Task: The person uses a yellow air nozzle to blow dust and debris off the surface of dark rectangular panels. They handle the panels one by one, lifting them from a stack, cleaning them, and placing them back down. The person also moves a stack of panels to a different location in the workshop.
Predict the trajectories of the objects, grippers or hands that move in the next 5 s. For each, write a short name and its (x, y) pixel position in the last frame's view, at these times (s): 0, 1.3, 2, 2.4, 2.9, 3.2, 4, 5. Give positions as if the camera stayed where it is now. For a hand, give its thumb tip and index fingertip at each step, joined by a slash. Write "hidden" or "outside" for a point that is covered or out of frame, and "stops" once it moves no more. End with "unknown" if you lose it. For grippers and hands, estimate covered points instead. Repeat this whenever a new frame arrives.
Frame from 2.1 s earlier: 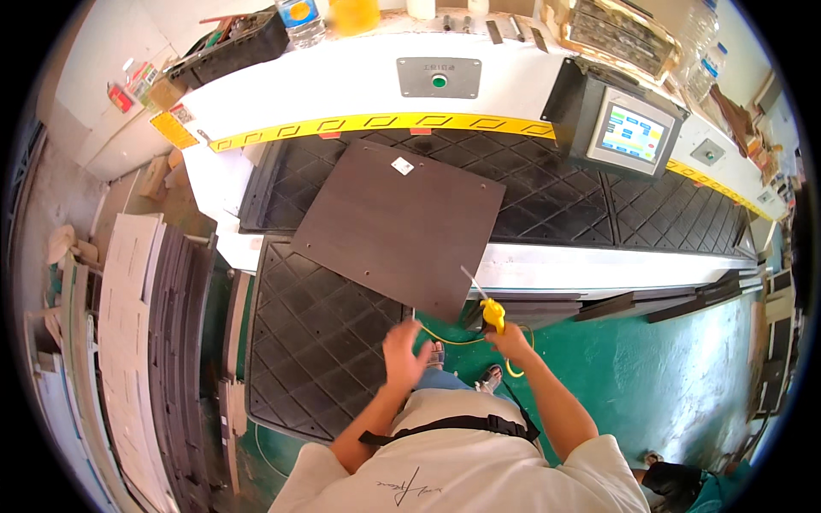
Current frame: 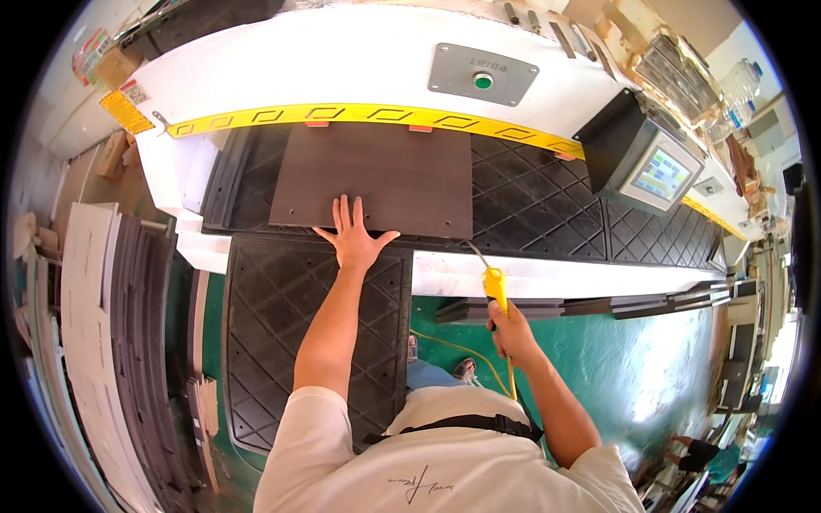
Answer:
yellow air nozzle gun with hose: (495, 287) (499, 353) (504, 419) (542, 397) (556, 432) (572, 458) (562, 464) (536, 422)
left hand: (396, 236)/(355, 198) (414, 218)/(374, 211) (400, 285)/(398, 275) (391, 307)/(357, 276) unknown
right hand: (494, 303)/(492, 317) (494, 375)/(499, 370) (506, 438)/(496, 434) (533, 415)/(524, 413) (540, 449)/(532, 431) (568, 473)/(546, 471) (562, 484)/(535, 479) (526, 430)/(525, 425)

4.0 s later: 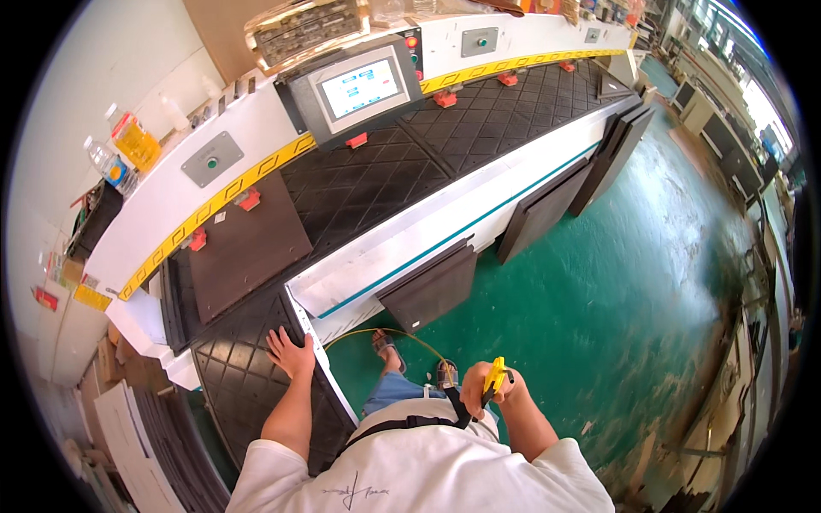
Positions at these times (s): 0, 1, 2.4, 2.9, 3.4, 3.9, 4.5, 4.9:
yellow air nozzle gun with hose: (494, 377) (479, 354) (470, 368) (470, 372) (470, 366) (487, 370) (483, 365) (478, 357)
right hand: (507, 399)/(478, 409) (473, 367)/(472, 364) (466, 380)/(476, 385) (468, 386)/(475, 389) (468, 380)/(471, 382) (485, 374)/(483, 377) (474, 377)/(469, 378) (468, 373)/(480, 378)

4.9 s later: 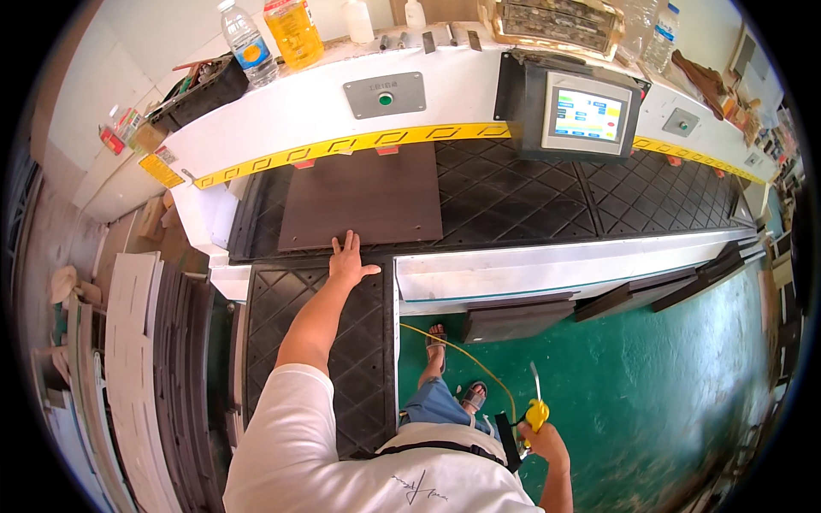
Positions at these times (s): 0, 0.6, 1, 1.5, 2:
dark brown rectangular panel with white label: (362, 195) (372, 231) (387, 312) (375, 308) (370, 309)
yellow air nozzle gun with hose: (535, 414) (480, 361) (479, 269) (339, 297) (456, 262)
left hand: (377, 272)/(354, 234) (400, 307)/(387, 282) (423, 376)/(422, 363) (419, 377)/(413, 360) (324, 326)/(308, 315)
right hand: (520, 425)/(524, 432) (496, 368)/(474, 376) (489, 276)/(477, 291) (345, 304)/(355, 320) (464, 270)/(460, 289)

